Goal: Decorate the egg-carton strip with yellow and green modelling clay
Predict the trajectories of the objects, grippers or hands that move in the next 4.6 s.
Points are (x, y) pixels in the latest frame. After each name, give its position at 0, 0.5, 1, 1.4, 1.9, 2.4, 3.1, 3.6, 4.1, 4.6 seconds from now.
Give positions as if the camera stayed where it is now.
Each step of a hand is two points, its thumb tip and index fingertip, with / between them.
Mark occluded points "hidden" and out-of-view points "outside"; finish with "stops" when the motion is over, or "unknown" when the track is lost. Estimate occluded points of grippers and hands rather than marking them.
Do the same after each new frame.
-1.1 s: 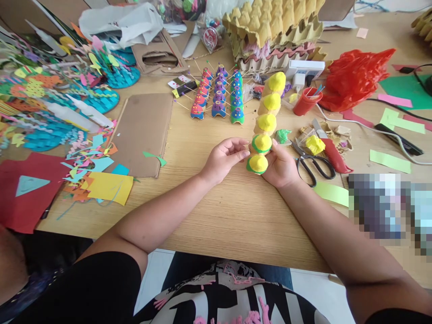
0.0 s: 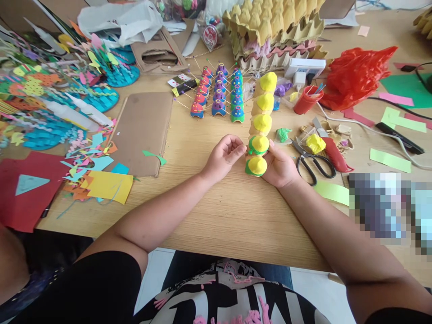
egg-carton strip with yellow and green clay: (262, 124) (262, 125) (260, 124) (260, 125) (261, 125) (258, 126) (242, 121) (244, 124) (249, 128) (250, 129)
left hand: (250, 144)/(241, 146) (255, 153)/(249, 149) (253, 150)/(248, 151) (255, 155)/(249, 152) (249, 148)/(250, 151) (243, 137)/(246, 150) (232, 134)/(243, 135) (235, 133)/(245, 137) (239, 137)/(250, 143) (242, 138)/(253, 146)
right hand: (266, 135)/(258, 142) (265, 135)/(258, 142) (264, 136)/(256, 145) (263, 136)/(256, 143) (264, 137)/(255, 144) (265, 141)/(254, 149) (273, 137)/(272, 140) (280, 132)/(275, 143) (280, 139)/(271, 156) (283, 132)/(270, 154)

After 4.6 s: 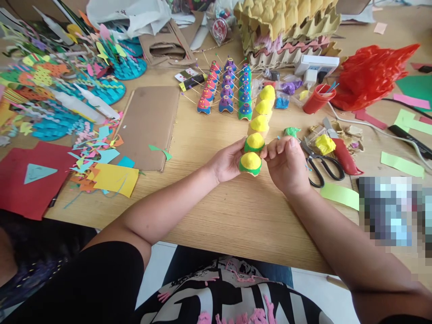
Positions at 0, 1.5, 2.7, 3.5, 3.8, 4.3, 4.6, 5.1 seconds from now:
egg-carton strip with yellow and green clay: (259, 127) (255, 120) (257, 121) (261, 124) (262, 126) (261, 128) (261, 128) (256, 136)
left hand: (249, 136)/(261, 144) (241, 133)/(256, 136) (244, 134)/(257, 139) (251, 136)/(261, 145) (249, 138)/(259, 143) (253, 137)/(258, 145) (253, 138)/(257, 143) (248, 144)/(257, 148)
right hand: (296, 130)/(280, 153) (263, 146)/(259, 153) (265, 147)/(262, 154) (267, 148)/(263, 163) (265, 148)/(262, 161) (270, 142)/(271, 162) (267, 143)/(270, 159) (263, 151)/(267, 166)

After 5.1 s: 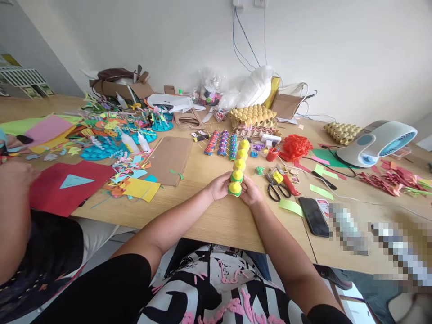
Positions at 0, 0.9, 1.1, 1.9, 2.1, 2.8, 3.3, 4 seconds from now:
right hand: (243, 174)/(245, 185) (243, 175)/(245, 186) (242, 175)/(244, 186) (244, 173)/(245, 185) (244, 173)/(244, 183) (250, 175)/(250, 178) (244, 176)/(248, 180) (241, 180)/(245, 182)

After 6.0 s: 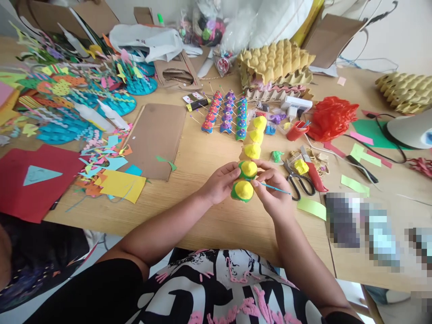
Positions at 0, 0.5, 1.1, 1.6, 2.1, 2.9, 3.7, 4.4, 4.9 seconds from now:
thin blue modelling tool: (273, 188) (275, 175) (271, 179) (271, 179) (269, 178) (267, 170) (266, 170) stops
left hand: (242, 168)/(242, 172) (248, 159)/(246, 164) (248, 162)/(246, 166) (248, 159)/(246, 167) (251, 163)/(248, 171) (251, 163)/(247, 172) (253, 164)/(249, 174) (254, 163)/(246, 173) (253, 164)/(245, 172)
right hand: (252, 180)/(257, 183) (258, 170)/(261, 174) (255, 173)/(257, 176) (254, 172)/(257, 176) (250, 171)/(257, 176) (250, 169)/(254, 171) (251, 170)/(255, 172) stops

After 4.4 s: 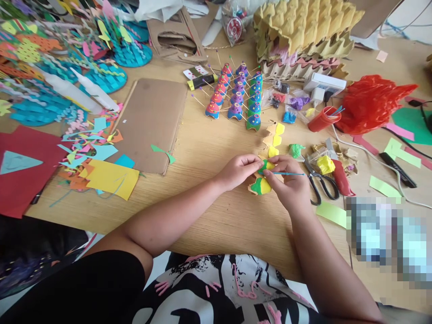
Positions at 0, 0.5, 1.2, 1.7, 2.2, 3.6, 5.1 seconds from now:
thin blue modelling tool: (285, 174) (286, 175) (287, 175) (293, 173) (295, 176) (295, 174) (296, 182)
left hand: (272, 162)/(259, 172) (271, 162)/(258, 171) (273, 163)/(258, 172) (271, 160)/(261, 169) (268, 159)/(264, 169) (268, 166)/(266, 169) (269, 171)/(264, 172)
right hand: (262, 170)/(271, 174) (264, 170)/(270, 176) (264, 169)/(273, 177) (272, 166)/(278, 172) (272, 167)/(278, 171) (274, 166)/(280, 169) (270, 176)/(279, 182)

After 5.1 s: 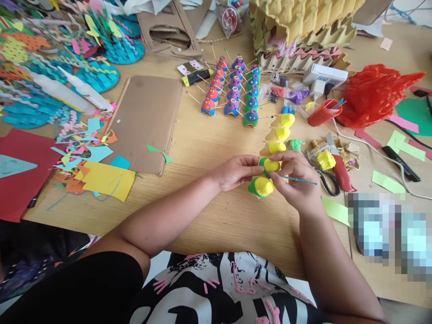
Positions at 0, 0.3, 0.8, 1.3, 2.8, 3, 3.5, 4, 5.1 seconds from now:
egg-carton strip with yellow and green clay: (275, 150) (274, 150) (273, 149) (273, 150) (272, 137) (272, 135) (272, 137) (275, 139) (276, 141)
left hand: (267, 168)/(262, 169) (268, 164)/(262, 170) (270, 167)/(263, 170) (271, 166)/(264, 169) (261, 157)/(260, 159) (260, 157)/(260, 159) (259, 157)/(258, 159) (261, 158)/(262, 161) (260, 153)/(260, 162)
right hand: (268, 173)/(277, 179) (268, 173)/(277, 180) (269, 171)/(278, 178) (271, 171)/(282, 178) (270, 170)/(275, 173) (270, 169)/(275, 172) (272, 167)/(275, 171) (278, 168)/(277, 171) (274, 169)/(278, 175)

